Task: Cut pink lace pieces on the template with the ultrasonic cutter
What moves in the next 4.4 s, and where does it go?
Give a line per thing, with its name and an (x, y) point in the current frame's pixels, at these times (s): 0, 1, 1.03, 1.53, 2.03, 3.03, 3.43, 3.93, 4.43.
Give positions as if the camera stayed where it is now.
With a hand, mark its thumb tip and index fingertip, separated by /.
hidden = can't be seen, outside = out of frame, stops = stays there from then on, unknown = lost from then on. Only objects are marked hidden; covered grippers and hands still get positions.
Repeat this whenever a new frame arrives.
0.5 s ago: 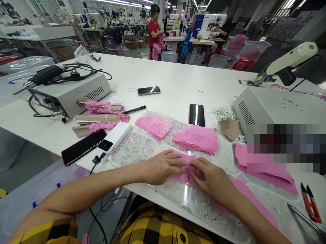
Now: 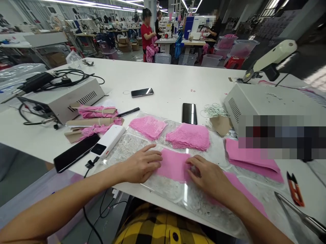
pink fabric piece: (172, 165) (184, 155) stops
black ultrasonic cutter handpiece: (316, 226) (316, 226) (316, 226) (316, 226) outside outside outside outside outside
left hand: (155, 166)/(160, 169) (217, 196)/(231, 192) (217, 196)/(232, 192) (218, 197)/(232, 191) (233, 201)/(246, 199) (233, 202)/(244, 200) (232, 203)/(243, 199) unknown
right hand: (191, 168)/(186, 166) (286, 225)/(271, 209) (286, 225)/(271, 209) (294, 236)/(283, 220) unknown

